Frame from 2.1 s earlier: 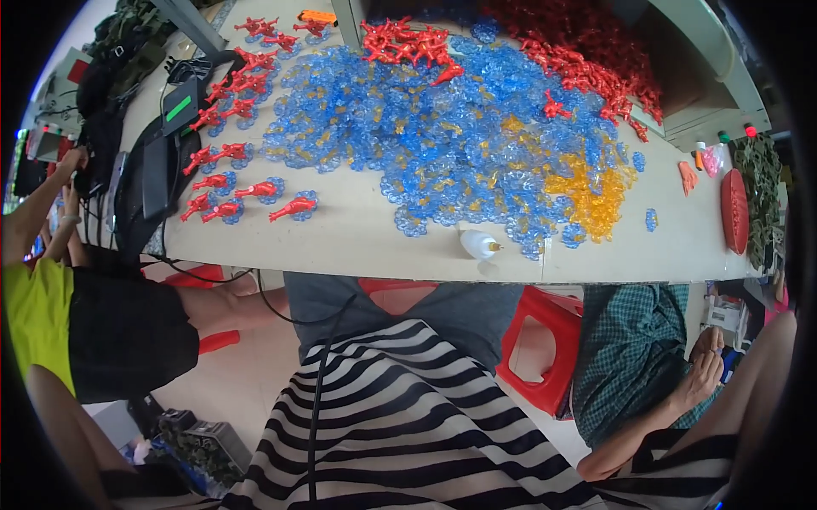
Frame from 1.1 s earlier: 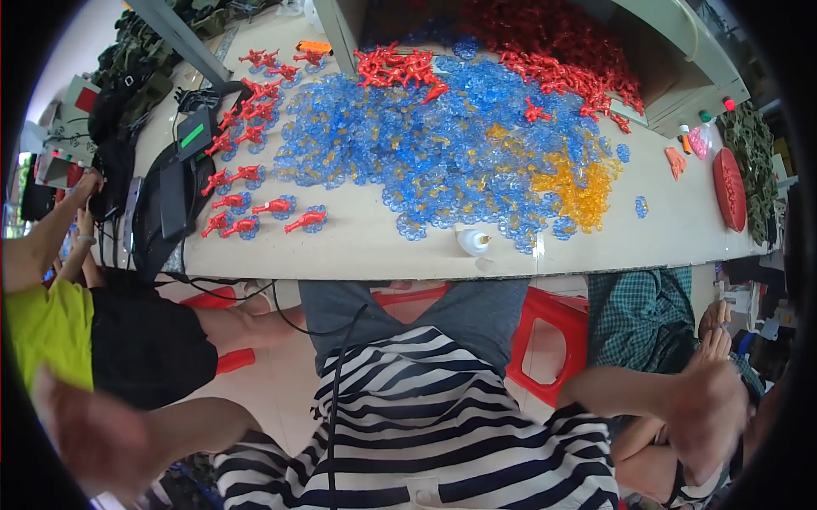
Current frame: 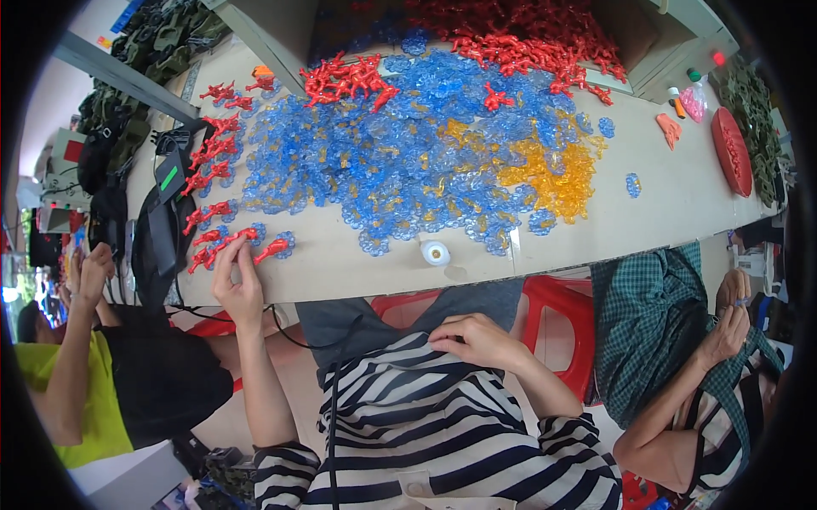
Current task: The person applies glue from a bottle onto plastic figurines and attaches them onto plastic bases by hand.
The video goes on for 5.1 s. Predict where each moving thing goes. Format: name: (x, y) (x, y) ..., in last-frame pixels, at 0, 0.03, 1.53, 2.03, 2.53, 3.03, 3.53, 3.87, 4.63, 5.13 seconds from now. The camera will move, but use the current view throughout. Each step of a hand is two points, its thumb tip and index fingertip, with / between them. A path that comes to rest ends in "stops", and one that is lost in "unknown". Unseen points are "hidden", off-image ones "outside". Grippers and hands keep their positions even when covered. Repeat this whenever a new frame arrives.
left hand: (243, 247)/(241, 234) (243, 246)/(242, 234) (245, 246)/(241, 233) (245, 246)/(244, 234) (244, 246)/(242, 234) (253, 242)/(251, 232) (252, 246)/(251, 235) (251, 242)/(249, 232) (264, 251)/(262, 240) (266, 256)/(266, 242)
right hand: (437, 346)/(434, 340) (436, 346)/(434, 340) (431, 343)/(427, 339) (431, 343)/(427, 338) (434, 344)/(431, 340) (564, 281)/(568, 269) (548, 220)/(550, 209) (547, 217)/(546, 210) (550, 220)/(548, 215) (554, 224)/(554, 219)

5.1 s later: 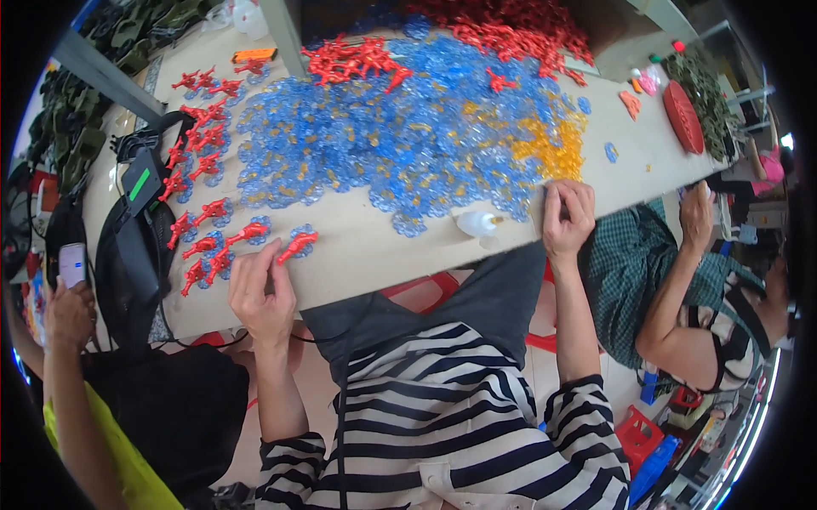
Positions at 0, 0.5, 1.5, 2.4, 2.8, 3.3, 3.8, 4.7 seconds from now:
left hand: (272, 259)/(274, 241) (272, 245)/(273, 231) (277, 254)/(280, 238) (244, 238)/(240, 228) (236, 237)/(232, 226) (235, 240)/(230, 229) (234, 237)/(237, 223) (263, 263)/(264, 243)
right hand: (555, 188)/(555, 184) (545, 177)/(546, 173) (550, 183)/(551, 180) (597, 213)/(595, 207) (555, 276)/(548, 272) (516, 268)/(509, 265) (499, 275)/(494, 274) (495, 248)/(489, 253)

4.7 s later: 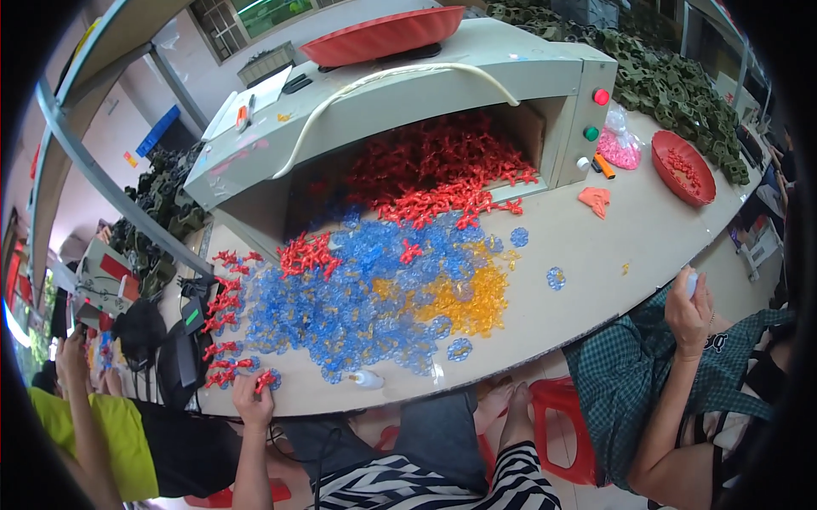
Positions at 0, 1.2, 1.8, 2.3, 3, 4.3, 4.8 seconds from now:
small white glue bottle: (366, 379) (366, 379) (372, 377) (414, 381) (423, 381) (354, 421) (354, 418)
red plastic figurine: hidden (423, 303) (416, 301) (416, 301) (358, 349) (321, 408) (322, 407)
left hand: (267, 380)/(267, 369) (279, 379)/(267, 366) (351, 369)/(338, 354) (362, 332)/(357, 319) (356, 353)/(355, 341) (316, 410)/(327, 397) (316, 409)/(327, 396)
right hand: (537, 383)/(531, 389) (440, 309)/(431, 283) (384, 389)/(381, 364) (414, 387)/(414, 369) (415, 388)/(422, 362) (354, 432)/(355, 408) (351, 427)/(354, 405)

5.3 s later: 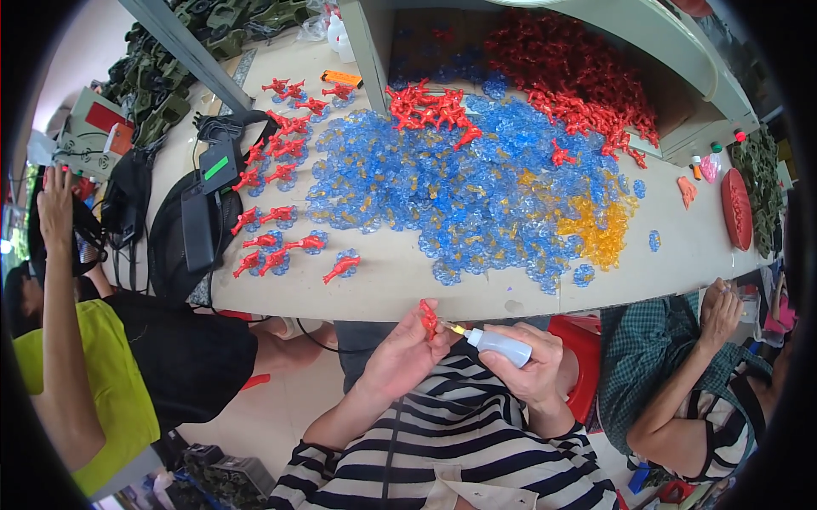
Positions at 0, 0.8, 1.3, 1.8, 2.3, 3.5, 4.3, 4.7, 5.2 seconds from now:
small white glue bottle: (499, 346) (499, 343) (502, 289) (491, 283) stops
red plastic figurine: (429, 317) (432, 319) (423, 323) (440, 326) (465, 329) (479, 350) (480, 358) (474, 358) (468, 367)
clear blue plastic base: hidden (549, 283) (549, 283) (554, 282) (548, 293) (497, 357) (496, 363) (491, 367) (480, 380)
left hand: (419, 323)/(433, 300) (421, 322)/(439, 305) (413, 323)/(426, 315) (431, 326)/(443, 316) (454, 328)/(468, 318) (469, 353)/(474, 344) (471, 353)/(480, 354) (474, 360)/(474, 354) (467, 372)/(459, 368)
right hand: (480, 354)/(490, 328) (483, 352)/(489, 328) (490, 301)/(502, 277) (547, 289)/(559, 273) (538, 295)/(553, 279) (496, 363)/(499, 347) (491, 371)/(495, 351) (484, 371)/(494, 355) (472, 386)/(486, 367)

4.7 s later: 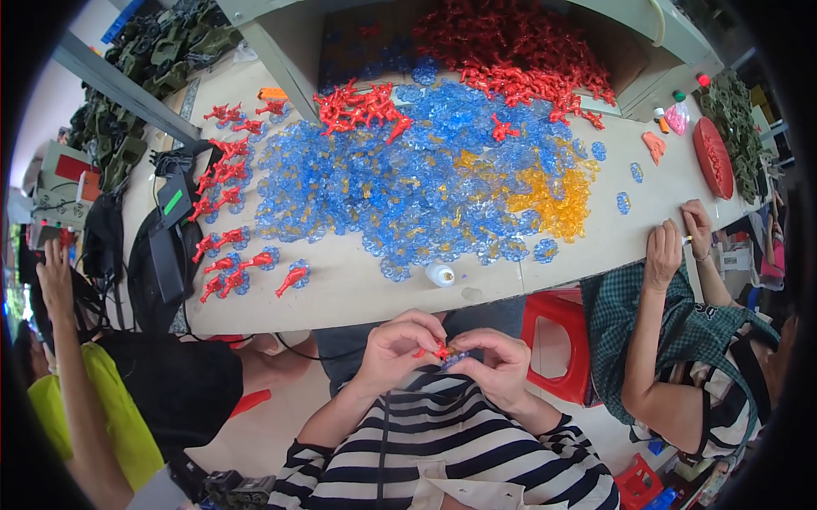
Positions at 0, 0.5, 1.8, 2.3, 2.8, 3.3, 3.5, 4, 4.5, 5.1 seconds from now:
red plastic figurine: (437, 352) (430, 362) (403, 366) (199, 221) (213, 220) (214, 225) hidden hidden hidden hidden
clear blue plastic base: (454, 360) (444, 374) (429, 367) (294, 286) (218, 229) (221, 231) hidden hidden hidden hidden
red figurine on blue base: (294, 277) (294, 277) (294, 277) (294, 277) (294, 277) (292, 274) (253, 256) hidden hidden hidden
left hand: (438, 354)/(435, 348) (430, 367)/(420, 365) (407, 368)/(404, 362) (209, 219)/(197, 210) (212, 229)/(204, 218) (302, 276)/(288, 263) (266, 252)/(255, 245) (265, 241)/(246, 211) (355, 244)/(310, 196) (371, 109)/(385, 87)
right hand: (449, 365)/(456, 347) (438, 381)/(447, 361) (417, 378)/(426, 349) (484, 295)/(487, 280) (450, 296)/(466, 260) (447, 290)/(458, 260) (449, 288)/(459, 261) (445, 286)/(455, 260) (440, 284)/(449, 259) unknown

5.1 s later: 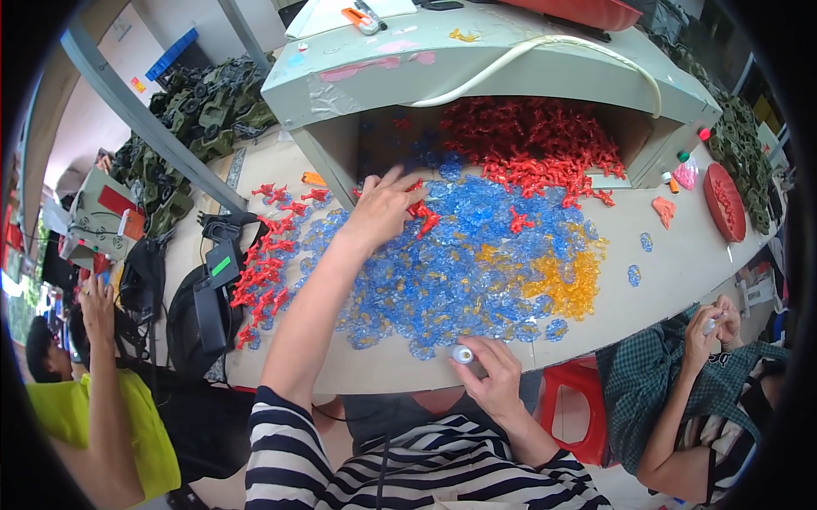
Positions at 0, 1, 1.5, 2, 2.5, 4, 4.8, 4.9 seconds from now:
small white glue bottle: hidden (484, 362) (476, 374) (477, 390) (480, 409) (473, 372) (453, 361) (453, 361)
red plastic figurine: hidden (417, 349) (426, 381) (434, 397) (422, 394) (418, 391) (431, 396) (436, 399)
clear blue plastic base: hidden hidden hidden hidden (523, 332) (523, 332) (512, 362) (496, 379)
left hand: (407, 202)/(419, 182) (420, 355)/(416, 335) (422, 392)/(426, 369) (420, 399)/(431, 376) (409, 395)/(422, 372) (408, 396)/(418, 365) (420, 402)/(430, 373) (424, 404)/(436, 376)

